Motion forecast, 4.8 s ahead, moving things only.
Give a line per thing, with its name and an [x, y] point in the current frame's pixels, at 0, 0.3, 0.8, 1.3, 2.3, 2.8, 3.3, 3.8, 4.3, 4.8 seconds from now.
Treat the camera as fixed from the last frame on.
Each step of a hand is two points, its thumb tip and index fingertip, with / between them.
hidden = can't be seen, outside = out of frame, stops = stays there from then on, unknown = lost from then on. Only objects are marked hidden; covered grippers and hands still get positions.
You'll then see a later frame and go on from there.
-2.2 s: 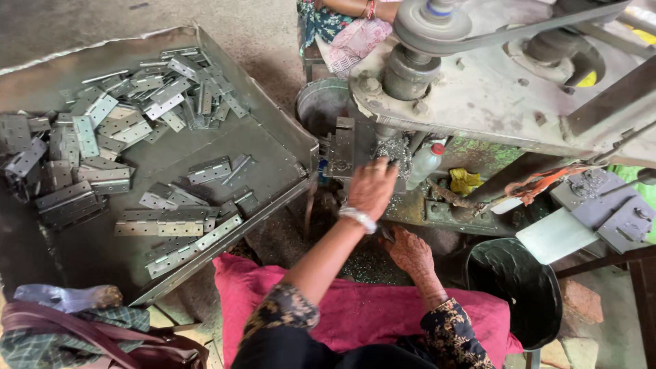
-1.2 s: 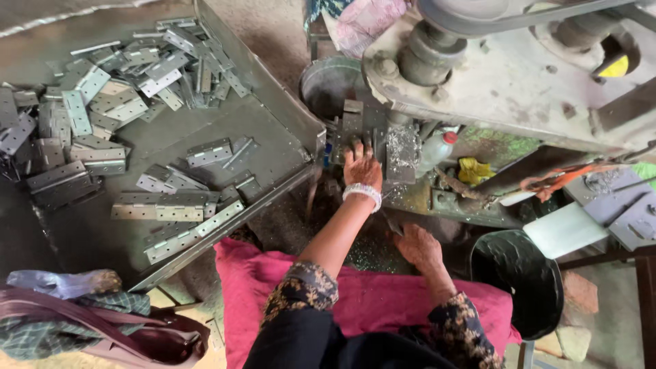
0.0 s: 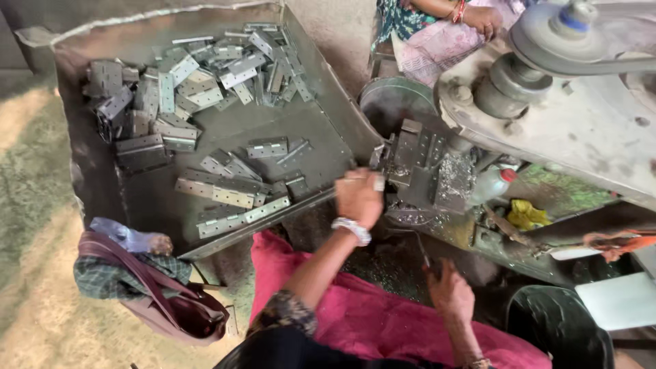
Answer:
metal lever handle: [424, 256] [430, 254] [433, 257] [428, 256] [425, 258] [427, 262] [420, 273] [427, 247] [431, 245] [425, 263]
steel hinge: [293, 152] [300, 144] [340, 166] [341, 166] [420, 163] [424, 156] [427, 150] [436, 180] [422, 181] [420, 174]
left hand: [370, 191]/[368, 177] [312, 157]/[309, 146] [341, 177]/[332, 156] [333, 167]/[333, 156] [419, 192]/[417, 179] [419, 180]/[418, 167] [422, 173]/[422, 163] [424, 196]/[433, 186] [420, 205]/[410, 202] [415, 203]/[414, 192]
right hand: [428, 270]/[444, 264] [432, 255]/[445, 256] [434, 264]/[445, 261] [426, 262]/[441, 256] [418, 270]/[433, 272] [421, 273]/[435, 276] [417, 280]/[429, 285] [421, 252]/[436, 246] [423, 251]/[438, 244] [414, 275]/[428, 278]

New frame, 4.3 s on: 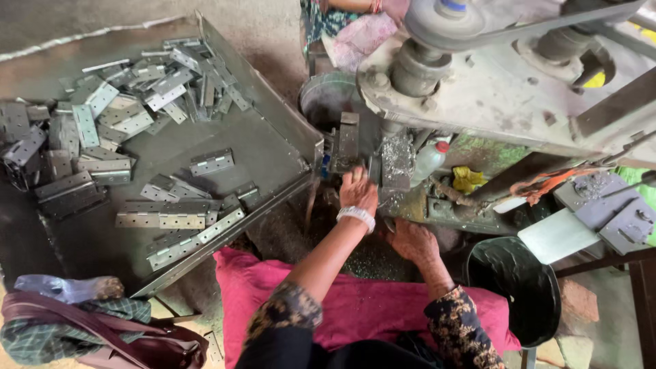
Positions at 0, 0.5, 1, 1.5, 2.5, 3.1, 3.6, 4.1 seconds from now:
metal lever handle: [390, 225] [389, 243] [386, 251] [385, 249] [389, 231] [386, 231] [383, 231] [397, 249]
steel hinge: [369, 167] [365, 161] [368, 152] [364, 146] hidden hidden hidden hidden
left hand: [373, 190]/[364, 189] [368, 189]/[366, 179] [371, 176]/[366, 169] [370, 170]/[365, 157] [186, 217]/[186, 196] [224, 194]/[201, 189] [231, 198]/[202, 182] [211, 190]/[180, 181]
right hand: [384, 233]/[396, 223] [382, 257]/[395, 257] [385, 254]/[396, 252] [383, 256]/[394, 254] [395, 230]/[402, 224] [390, 235]/[394, 228] [381, 235]/[387, 223] [334, 241]/[337, 228]

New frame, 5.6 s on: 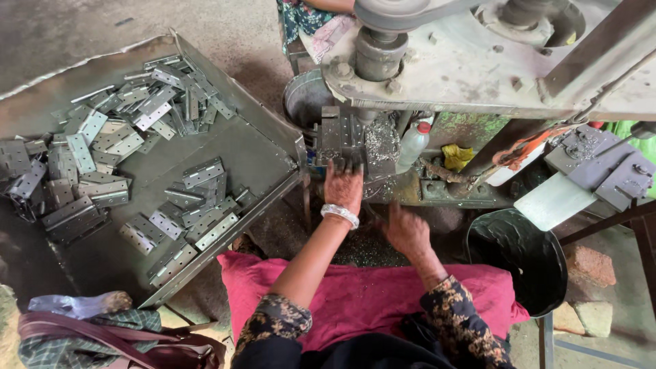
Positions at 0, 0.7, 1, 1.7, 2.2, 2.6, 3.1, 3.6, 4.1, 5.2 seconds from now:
metal lever handle: [377, 220] [383, 240] [384, 241] [387, 229] [379, 212] [384, 212] [383, 233] [384, 240] [383, 234] [391, 221]
steel hinge: [354, 159] [353, 148] [355, 144] [354, 130] [351, 174] [362, 147] [356, 149] [356, 142] [349, 138] hidden
steel hinge: [216, 231] [216, 231] [216, 231] [216, 231] [216, 231] [216, 231] [216, 231] [216, 231] [216, 231] [239, 205]
left hand: [360, 169]/[363, 156] [365, 173]/[353, 154] [362, 165]/[355, 152] [355, 156]/[353, 145] [351, 190]/[350, 175] [365, 160]/[361, 159] [362, 170]/[354, 162] [362, 166]/[357, 154] [358, 162]/[354, 152] [245, 209]/[238, 197]
right hand: [382, 226]/[399, 200] [383, 247]/[397, 246] [385, 247]/[399, 244] [384, 241]/[398, 239] [376, 221]/[388, 213] [383, 223]/[392, 206] [383, 244]/[399, 240] [386, 246]/[398, 243] [383, 244]/[397, 242] [342, 221]/[345, 208]

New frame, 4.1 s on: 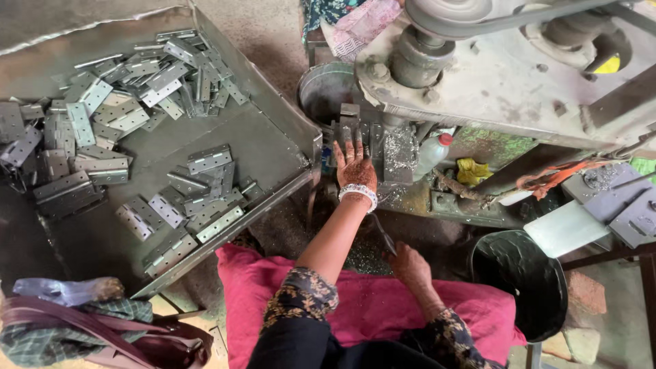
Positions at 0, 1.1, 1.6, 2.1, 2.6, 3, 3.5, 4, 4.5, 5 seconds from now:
metal lever handle: [387, 241] [403, 234] [403, 234] [403, 234] [394, 228] [389, 224] [388, 229] [388, 239] [392, 230] [387, 249]
steel hinge: [220, 223] [247, 196] [273, 192] [268, 193] [361, 174] [367, 166] [368, 152] [370, 149] [371, 137] [372, 133]
left hand: [370, 164]/[367, 153] [248, 199]/[242, 186] [261, 184]/[258, 176] [270, 197]/[264, 181] [354, 181]/[362, 168] [375, 181]/[366, 166] [370, 171]/[365, 156] [366, 176]/[365, 164] [363, 163]/[360, 152] [369, 153]/[366, 139]
right hand: [385, 250]/[399, 250] [349, 225]/[352, 211] [301, 204]/[297, 193] [279, 206]/[278, 199] [383, 190]/[394, 176] [397, 236]/[397, 229] [389, 239]/[401, 234] [385, 247]/[401, 247] [388, 249]/[403, 250] [384, 254]/[397, 252]

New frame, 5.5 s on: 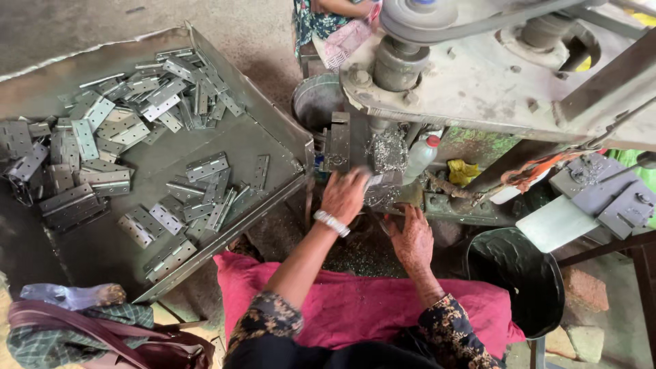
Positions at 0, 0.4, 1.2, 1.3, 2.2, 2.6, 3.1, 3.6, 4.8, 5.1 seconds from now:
metal lever handle: [390, 215] [383, 227] [384, 247] [385, 247] [388, 249] [375, 221] [386, 235] [381, 249] [387, 244] [383, 249]
steel hinge: [369, 179] [360, 172] [363, 153] [363, 155] hidden hidden hidden hidden hidden hidden
steel hinge: [221, 209] [221, 209] [221, 209] [221, 209] [221, 209] [242, 183] [362, 173] [359, 162] [361, 141] [363, 136]
left hand: [361, 185]/[367, 175] [365, 189]/[360, 189] [365, 176]/[361, 170] [362, 176]/[359, 168] [351, 171]/[346, 162] [242, 190]/[238, 181] [367, 194]/[361, 190] [367, 183]/[364, 178] [362, 160]/[359, 154] [364, 157]/[360, 148]
right hand: [387, 219]/[400, 205] [377, 231]/[394, 229] [385, 253]/[399, 253] [385, 253]/[399, 252] [388, 262]/[399, 257] [381, 225]/[394, 210] [390, 247]/[397, 234] [379, 252]/[394, 255] [385, 252]/[398, 249] [383, 251]/[395, 248]

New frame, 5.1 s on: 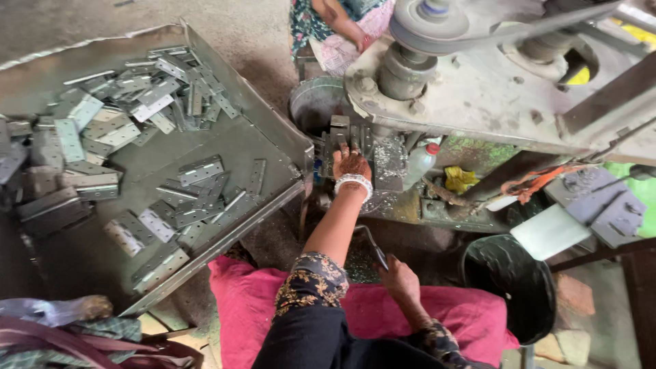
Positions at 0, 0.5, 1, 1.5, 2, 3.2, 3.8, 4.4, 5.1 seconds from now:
metal lever handle: [379, 255] [399, 220] [381, 230] [383, 238] [384, 243] [385, 242] [386, 242] [382, 255] [385, 254]
steel hinge: [361, 141] [366, 196] [359, 178] [358, 159] [359, 148] hidden hidden hidden hidden
steel hinge: [212, 191] [212, 191] [212, 191] [212, 191] [212, 191] [256, 178] [362, 177] [357, 159] [359, 147]
left hand: [360, 161]/[357, 152] [360, 201]/[368, 191] [363, 194]/[356, 184] [364, 184]/[359, 176] [361, 174]/[358, 157] [272, 187]/[261, 176] [370, 191]/[360, 184] [366, 183]/[366, 176] [359, 175]/[357, 166]
right hand: [378, 257]/[390, 254] [392, 219]/[405, 207] [379, 233]/[397, 218] [383, 247]/[398, 244] [382, 253]/[401, 253] [392, 242]/[409, 231] [380, 248]/[398, 233] [379, 258]/[397, 254] [381, 259]/[397, 258]

